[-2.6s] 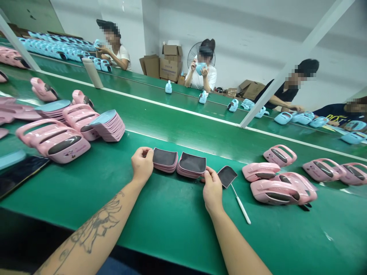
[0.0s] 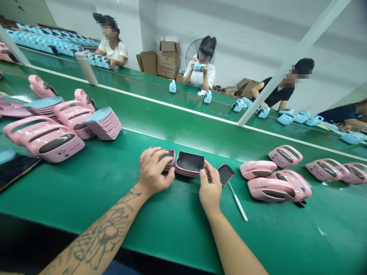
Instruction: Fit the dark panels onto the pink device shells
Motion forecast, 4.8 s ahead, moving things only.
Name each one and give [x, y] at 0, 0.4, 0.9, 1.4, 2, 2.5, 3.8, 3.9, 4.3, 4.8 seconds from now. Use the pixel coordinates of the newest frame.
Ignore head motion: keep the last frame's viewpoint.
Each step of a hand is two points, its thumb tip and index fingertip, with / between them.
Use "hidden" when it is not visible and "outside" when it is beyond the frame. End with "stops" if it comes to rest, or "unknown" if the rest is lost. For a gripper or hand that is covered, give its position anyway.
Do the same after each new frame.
pink cover panel with dark lining: [190, 162] [190, 162] [192, 163] [189, 159] [204, 171] [197, 174] [194, 182] stops
left hand: [171, 168]/[172, 160] [174, 168]/[180, 164] [175, 168]/[181, 167] [173, 165]/[178, 164] [184, 177]/[193, 171] [180, 171]/[182, 157] [179, 172]/[184, 165] stops
right hand: [204, 170]/[205, 161] [204, 171]/[204, 162] [206, 173]/[210, 163] [209, 170]/[208, 163] [227, 167]/[200, 157] [220, 166]/[185, 163] [209, 179]/[194, 174] [209, 179]/[193, 174] [207, 182]/[197, 176] [209, 180]/[192, 174]

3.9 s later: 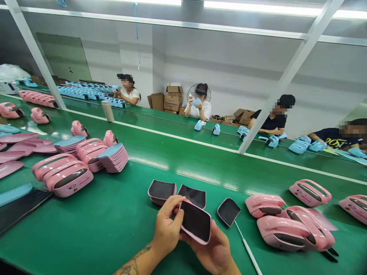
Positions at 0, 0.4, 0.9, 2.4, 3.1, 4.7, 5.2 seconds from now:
pink device shell with handle: [111, 139] [111, 139] [111, 139] [111, 139] [111, 139] [111, 139] [127, 142]
left hand: [181, 208]/[185, 200] [180, 212]/[186, 202] [180, 211]/[186, 200] [181, 211]/[187, 201] [181, 210]/[186, 200] [139, 140]/[137, 139] unknown

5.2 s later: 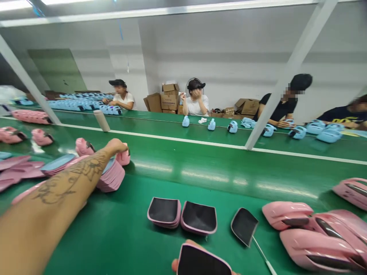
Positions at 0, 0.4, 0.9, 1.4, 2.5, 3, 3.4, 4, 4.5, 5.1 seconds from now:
pink cover panel with dark lining: hidden [216, 269] outside outside outside outside outside outside outside outside
pink device shell with handle: [116, 166] [126, 169] outside outside outside outside outside outside outside outside

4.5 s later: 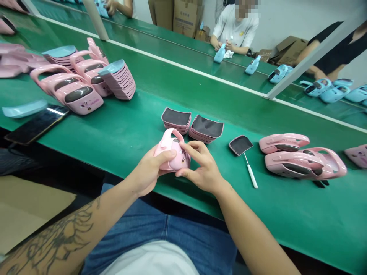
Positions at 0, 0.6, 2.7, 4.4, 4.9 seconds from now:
pink cover panel with dark lining: [181, 158] [174, 167] [161, 156] [169, 162] [202, 130]
pink device shell with handle: [172, 152] [168, 158] [161, 164] [169, 170] [206, 131]
right hand: [176, 177]/[180, 143] [175, 182]/[177, 148] [162, 185]/[172, 154] [173, 183]/[173, 158] unknown

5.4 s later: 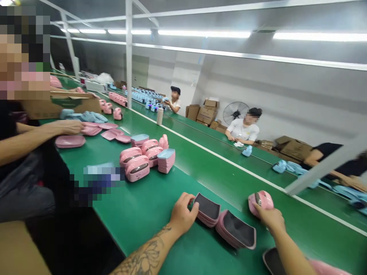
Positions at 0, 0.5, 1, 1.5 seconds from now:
pink cover panel with dark lining: [254, 205] [278, 213] stops
pink device shell with handle: [261, 203] [284, 212] stops
pink cover panel with dark lining: [207, 206] [206, 201] [198, 199] [224, 242]
left hand: [196, 203]/[197, 201] [196, 196]/[196, 196] [192, 194]/[190, 192] [213, 224]/[212, 226]
right hand: [256, 195]/[271, 198] [237, 260]/[230, 250] [234, 256]/[226, 245] [253, 268]/[228, 239]

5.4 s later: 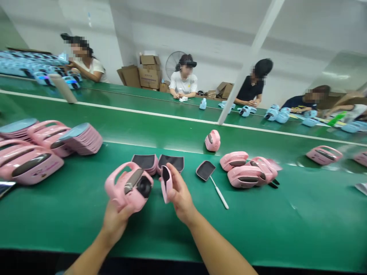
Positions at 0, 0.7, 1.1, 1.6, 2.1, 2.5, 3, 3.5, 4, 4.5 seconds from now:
pink cover panel with dark lining: [166, 183] [153, 195] [153, 195] [150, 198] [147, 199] [142, 203] [145, 199] [140, 199] [140, 202] [139, 198]
pink device shell with handle: [130, 187] [136, 192] [136, 192] [134, 193] [133, 195] [134, 196] [137, 194] [135, 194] [136, 197] [134, 193]
left hand: [131, 199]/[126, 175] [143, 208]/[135, 177] [144, 208]/[140, 175] [145, 212]/[140, 175] [143, 208]/[136, 178] [132, 202]/[144, 182] [136, 202]/[146, 183] [122, 193]/[141, 180] [123, 197]/[142, 182] [123, 195]/[138, 182]
right hand: [168, 191]/[166, 166] [138, 219]/[156, 174] [138, 220]/[155, 175] [143, 218]/[151, 178] [139, 220]/[150, 180] [143, 219]/[144, 187] [144, 216]/[143, 188] [149, 203]/[156, 178] [149, 199]/[141, 200] [145, 199]/[143, 197]

